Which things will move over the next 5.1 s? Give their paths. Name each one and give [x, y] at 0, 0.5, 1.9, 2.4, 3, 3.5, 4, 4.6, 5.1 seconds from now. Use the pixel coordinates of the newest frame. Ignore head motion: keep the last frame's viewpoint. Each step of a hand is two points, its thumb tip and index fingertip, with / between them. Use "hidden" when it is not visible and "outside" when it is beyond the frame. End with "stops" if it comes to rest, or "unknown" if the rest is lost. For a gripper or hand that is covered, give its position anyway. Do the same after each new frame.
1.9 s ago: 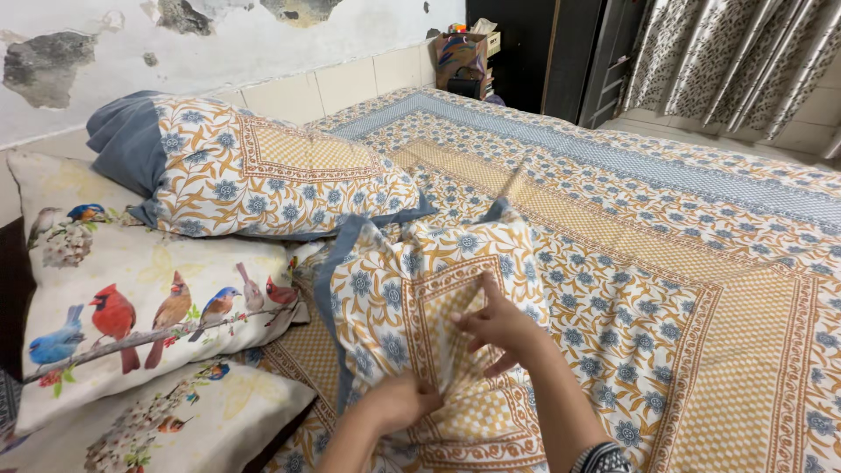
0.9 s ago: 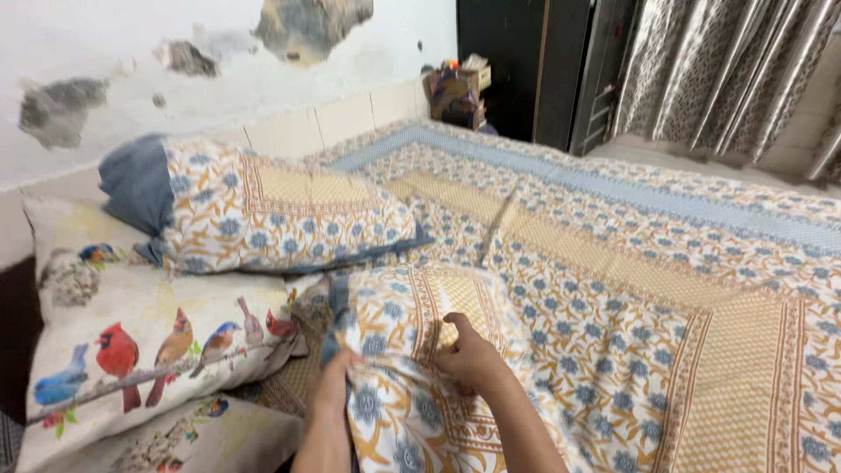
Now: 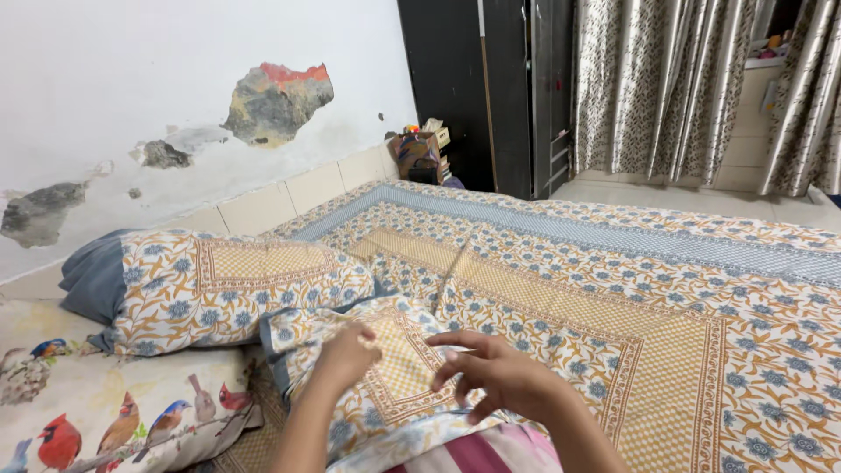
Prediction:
pillow in floral pillowcase with blue border: [394, 388] [383, 422] [401, 453] [394, 460] [383, 416] [393, 411] [380, 405] [378, 412] [315, 413]
left hand: [379, 356]/[370, 338] [431, 426]/[424, 427] outside outside [326, 425]/[322, 411] [353, 468]/[354, 459] [441, 372]/[434, 354] [469, 421]/[464, 417] [229, 394]/[250, 384]
right hand: [452, 354]/[433, 342] [476, 375]/[450, 363] [446, 422]/[446, 377] [399, 382]/[388, 332] [371, 361]/[365, 352] [388, 375]/[392, 364] [440, 330]/[460, 314] [504, 323]/[489, 324] [372, 387]/[368, 360]

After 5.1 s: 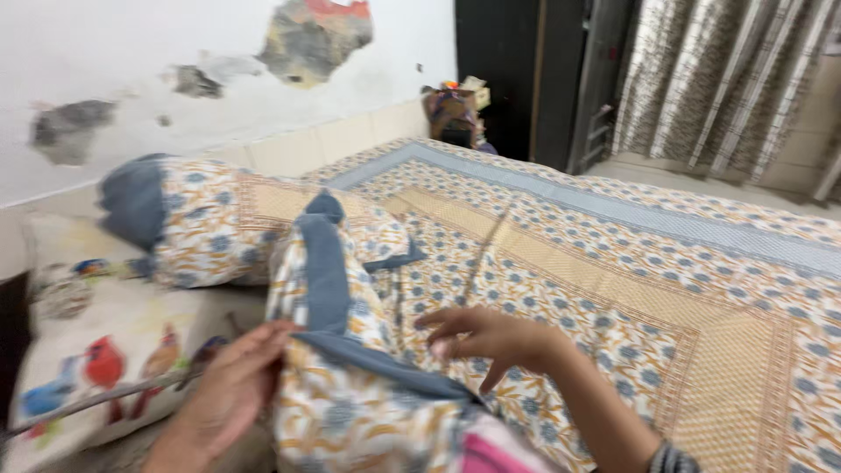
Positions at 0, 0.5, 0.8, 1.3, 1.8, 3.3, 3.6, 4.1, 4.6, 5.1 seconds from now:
pillow in floral pillowcase with blue border: [361, 368] [265, 404] [234, 421] [256, 407] [315, 371] [282, 410] [291, 410] [303, 425] [324, 399] [392, 385]
left hand: [275, 341]/[295, 333] [230, 379]/[223, 380] [237, 372]/[208, 367] [258, 376]/[261, 374] [371, 373]/[373, 369] [261, 390]/[251, 391] [301, 424]/[307, 423] [219, 426]/[219, 398] [261, 379]/[262, 372] [377, 365]/[365, 363]
right hand: [434, 349]/[420, 319] [258, 422]/[249, 368] [259, 415]/[283, 335] [279, 369]/[292, 299] [396, 321]/[419, 294] [308, 371]/[323, 346] [274, 383]/[292, 318] [313, 413]/[305, 370] [390, 398]/[384, 354] [462, 355]/[466, 334]

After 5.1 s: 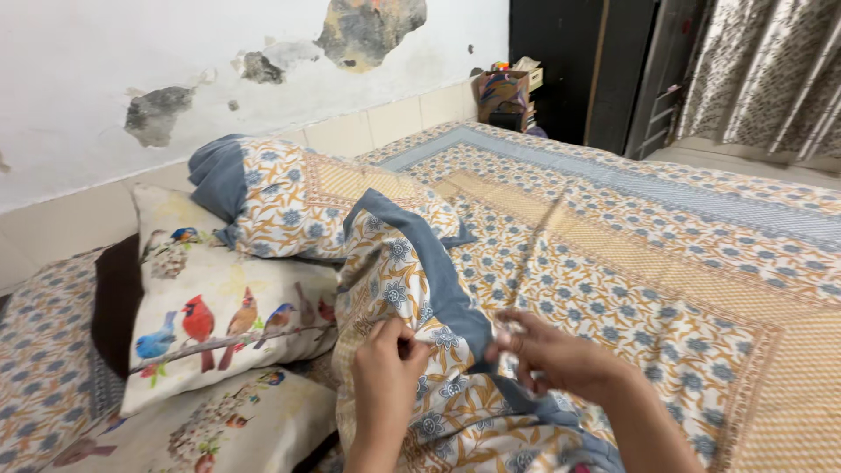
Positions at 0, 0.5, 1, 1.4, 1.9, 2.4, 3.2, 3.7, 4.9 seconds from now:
pillow in floral pillowcase with blue border: [434, 361] [469, 359] [488, 370] [491, 367] [478, 375] [471, 366] [470, 381] [467, 384] [477, 385]
left hand: [420, 342]/[408, 339] [517, 358]/[520, 344] [485, 348]/[484, 344] [503, 345]/[500, 332] [520, 374]/[495, 361] [451, 390]/[438, 357] [417, 399]/[416, 400] [401, 388]/[385, 371] [431, 385]/[418, 382]
right hand: [503, 337]/[504, 319] [542, 304]/[543, 286] [512, 344]/[525, 316] [531, 323]/[557, 300] [519, 334]/[545, 304] [494, 353]/[529, 308] [528, 373]/[532, 359] [524, 372]/[520, 364] [536, 377]/[526, 363]

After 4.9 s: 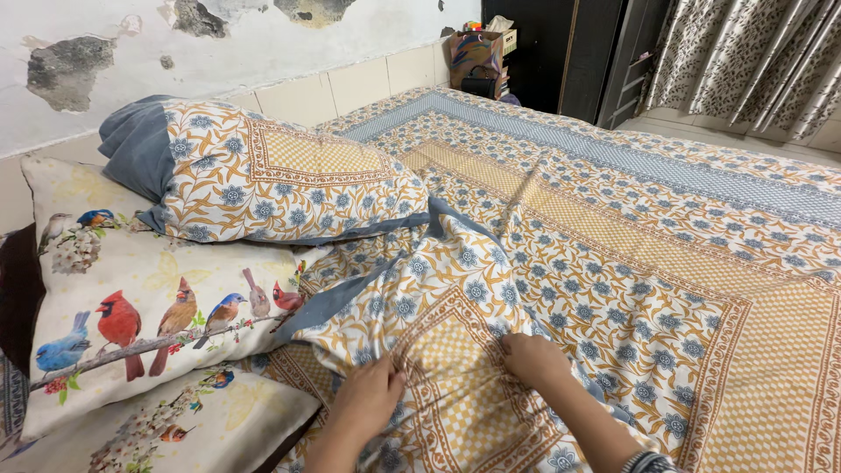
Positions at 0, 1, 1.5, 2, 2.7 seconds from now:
pillow in floral pillowcase with blue border: [453, 368] [455, 353] [445, 356] [460, 368] [356, 265]
left hand: [405, 372]/[391, 369] [509, 316]/[496, 297] [508, 364]/[507, 352] [404, 407]/[390, 399] [460, 225]/[439, 210]
right hand: [514, 357]/[505, 342] [547, 295]/[541, 288] [523, 288]/[515, 272] [486, 340]/[482, 319] [570, 271]/[597, 181]

